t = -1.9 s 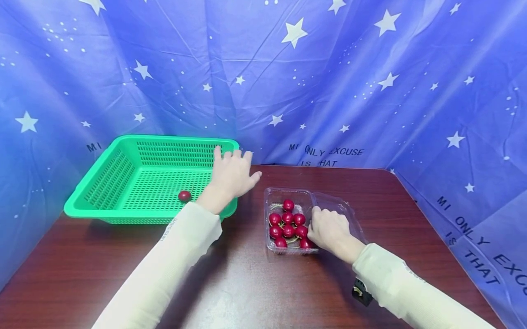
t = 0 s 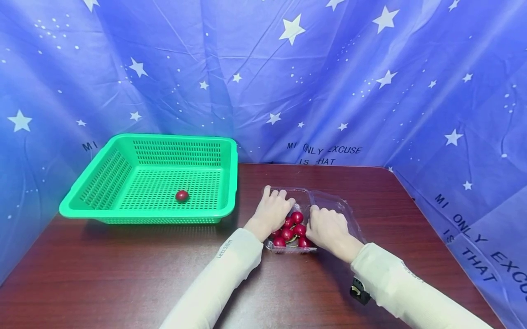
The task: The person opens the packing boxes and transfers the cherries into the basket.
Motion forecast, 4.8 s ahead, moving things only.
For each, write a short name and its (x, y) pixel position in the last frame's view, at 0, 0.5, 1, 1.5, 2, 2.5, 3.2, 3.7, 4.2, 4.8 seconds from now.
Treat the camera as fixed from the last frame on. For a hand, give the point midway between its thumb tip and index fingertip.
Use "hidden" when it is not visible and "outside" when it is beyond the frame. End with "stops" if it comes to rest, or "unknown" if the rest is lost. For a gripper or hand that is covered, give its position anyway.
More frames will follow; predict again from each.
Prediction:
red cherry: hidden hidden hidden hidden (289, 207) (286, 198) (272, 177) (257, 162) (224, 154) (182, 159)
left hand: (294, 210) (295, 207) (294, 212) (294, 212) (296, 210) (295, 198) (283, 176) (264, 161) (232, 151) (193, 153)

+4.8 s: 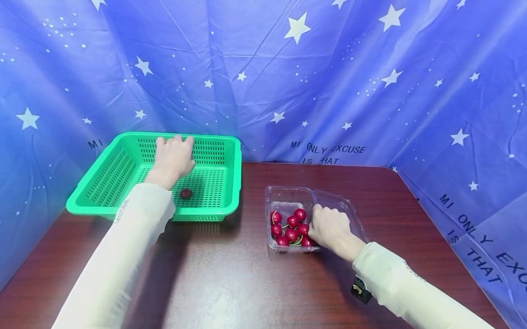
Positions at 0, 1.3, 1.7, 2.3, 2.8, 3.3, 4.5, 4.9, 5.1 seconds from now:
red cherry: (186, 157) hidden hidden hidden hidden hidden (173, 184) stops
left hand: (197, 152) (185, 172) (184, 181) (183, 181) (186, 170) (203, 158) (271, 166) (285, 192) (289, 201)

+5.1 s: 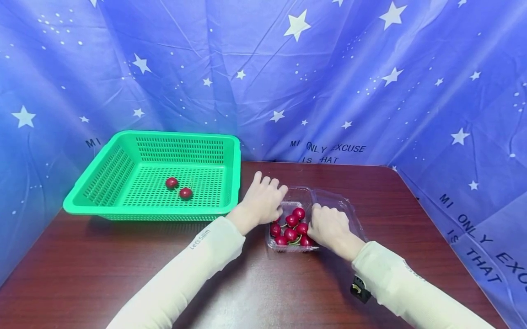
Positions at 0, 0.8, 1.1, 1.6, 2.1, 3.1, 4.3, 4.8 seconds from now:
left hand: (288, 200) (291, 215) (291, 217) (290, 221) (291, 222) (294, 218) (296, 201) (288, 185)

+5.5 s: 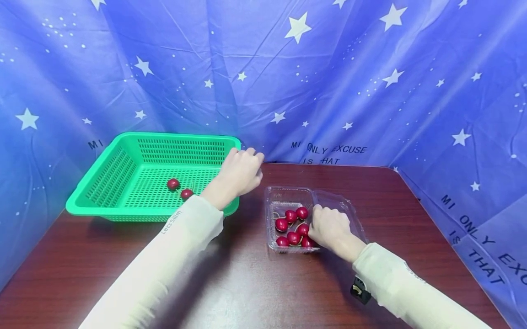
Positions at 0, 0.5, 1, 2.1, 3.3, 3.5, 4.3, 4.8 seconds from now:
red cherry: (254, 171) (236, 163) (209, 160) (185, 176) (191, 185) stops
left hand: (264, 167) (244, 160) (218, 158) (191, 170) (193, 173) (199, 169) (231, 160) (256, 165)

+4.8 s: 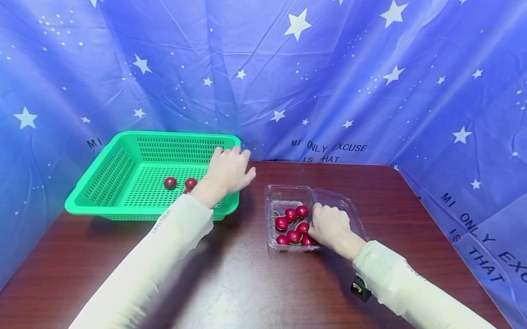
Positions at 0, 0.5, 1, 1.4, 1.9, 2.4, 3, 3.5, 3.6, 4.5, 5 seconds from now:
red cherry: (291, 215) (291, 215) (291, 215) (291, 215) (293, 214) (292, 214) (293, 213) (293, 211) (294, 209) (290, 189) (271, 168)
left hand: (256, 163) (281, 184) (297, 204) (298, 210) (298, 214) (297, 213) (298, 212) (299, 209) (300, 208) (295, 189) (278, 167)

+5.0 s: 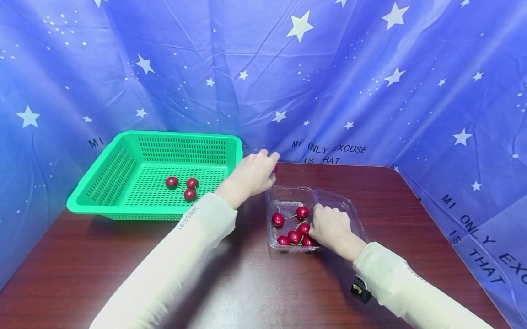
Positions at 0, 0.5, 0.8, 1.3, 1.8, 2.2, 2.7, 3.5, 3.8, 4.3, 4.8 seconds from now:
red cherry: (273, 168) (251, 157) (235, 155) (204, 158) (190, 166) (188, 170) (185, 173) hidden hidden hidden hidden
left hand: (280, 168) (256, 158) (239, 157) (211, 157) (197, 164) (193, 168) (190, 176) (190, 177) (194, 172) (205, 161) (218, 156)

